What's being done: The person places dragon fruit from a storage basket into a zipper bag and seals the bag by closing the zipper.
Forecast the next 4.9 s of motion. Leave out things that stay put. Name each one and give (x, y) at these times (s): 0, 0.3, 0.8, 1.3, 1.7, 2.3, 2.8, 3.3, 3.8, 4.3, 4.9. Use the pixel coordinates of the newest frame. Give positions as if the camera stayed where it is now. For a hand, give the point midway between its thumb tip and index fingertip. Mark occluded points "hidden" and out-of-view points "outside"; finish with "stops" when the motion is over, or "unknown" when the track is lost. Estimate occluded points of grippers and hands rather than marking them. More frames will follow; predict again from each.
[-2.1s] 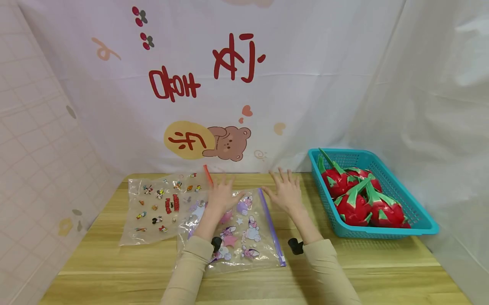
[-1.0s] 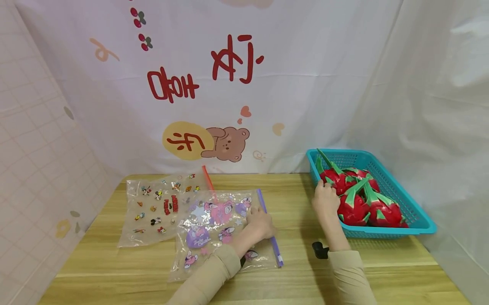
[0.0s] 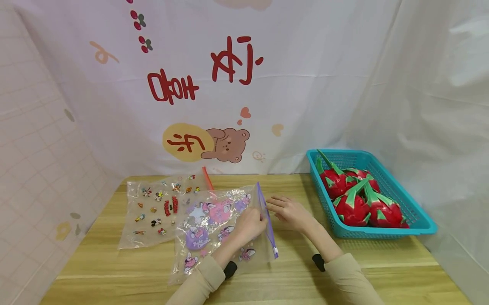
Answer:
clear cartoon bag with purple zipper: (223, 230) (224, 229) (233, 212) (234, 206) (233, 204) (241, 201) stops
left hand: (262, 225) (265, 222) (265, 206) (262, 214) (255, 214) (243, 191) (242, 193) (238, 190) (244, 191) stops
right hand: (272, 212) (269, 212) (279, 203) (275, 207) (269, 213) (268, 218) (267, 221) (270, 222) (277, 215) (314, 170) (334, 174)

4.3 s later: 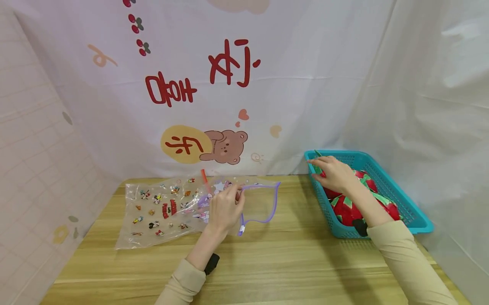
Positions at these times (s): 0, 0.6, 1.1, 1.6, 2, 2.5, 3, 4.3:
red dragon fruit with green leaves: (330, 186) (330, 186) (329, 182) (329, 178) (330, 167) (324, 165) (312, 172) (293, 211)
right hand: (311, 170) (332, 175) (332, 178) (331, 172) (331, 159) (326, 160) (313, 170) (289, 211)

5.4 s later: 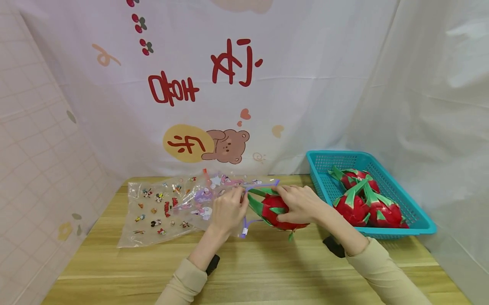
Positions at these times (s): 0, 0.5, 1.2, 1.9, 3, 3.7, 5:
clear cartoon bag with purple zipper: (226, 195) (221, 199) (222, 202) (222, 203) (222, 208) (222, 206) (223, 204)
red dragon fruit with green leaves: (281, 211) (274, 211) (266, 215) (256, 225) (255, 223) (249, 217) (243, 208)
left hand: (246, 196) (248, 200) (250, 208) (247, 211) (244, 224) (237, 233) (239, 223)
right hand: (277, 204) (272, 200) (266, 204) (259, 214) (257, 224) (256, 222) (249, 216)

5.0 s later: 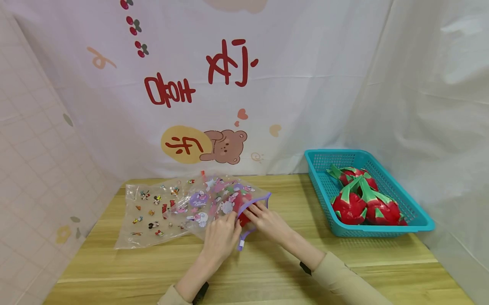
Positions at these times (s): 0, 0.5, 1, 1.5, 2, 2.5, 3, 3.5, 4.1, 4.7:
red dragon fruit with green leaves: (241, 208) (241, 204) (233, 197) (231, 193) (229, 191) (228, 190) stops
left hand: (237, 224) (237, 211) stops
right hand: (247, 217) (251, 217) (246, 212) (245, 213) (244, 209) (244, 210) (248, 211) (250, 205) (286, 187) unknown

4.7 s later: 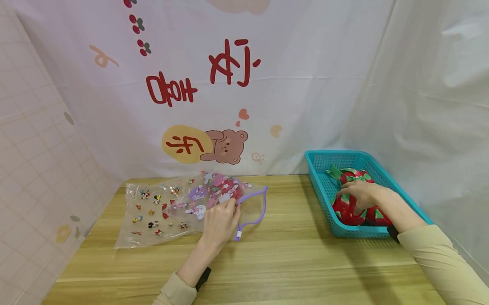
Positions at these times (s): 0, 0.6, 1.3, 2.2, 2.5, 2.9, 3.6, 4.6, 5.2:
red dragon fruit with green leaves: (349, 209) (349, 209) (348, 200) (335, 181) (320, 182) (296, 192) (267, 208) (252, 217) (249, 218)

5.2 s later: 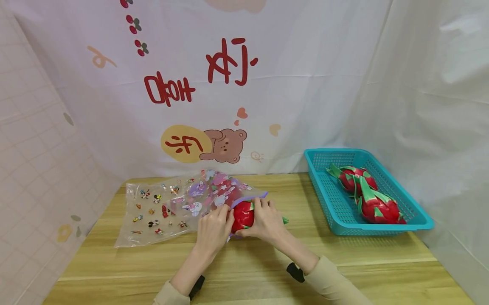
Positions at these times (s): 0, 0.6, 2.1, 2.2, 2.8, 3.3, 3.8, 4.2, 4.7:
red dragon fruit with green leaves: (246, 217) (245, 219) (234, 222) (233, 222) (232, 218) (230, 218) (228, 216) (222, 212) (214, 215)
left hand: (230, 216) (227, 236) (219, 232) (219, 232) (220, 229) stops
right hand: (246, 219) (247, 220) (235, 226) (234, 227) (237, 223) (232, 225) (230, 224) (227, 223) (221, 223)

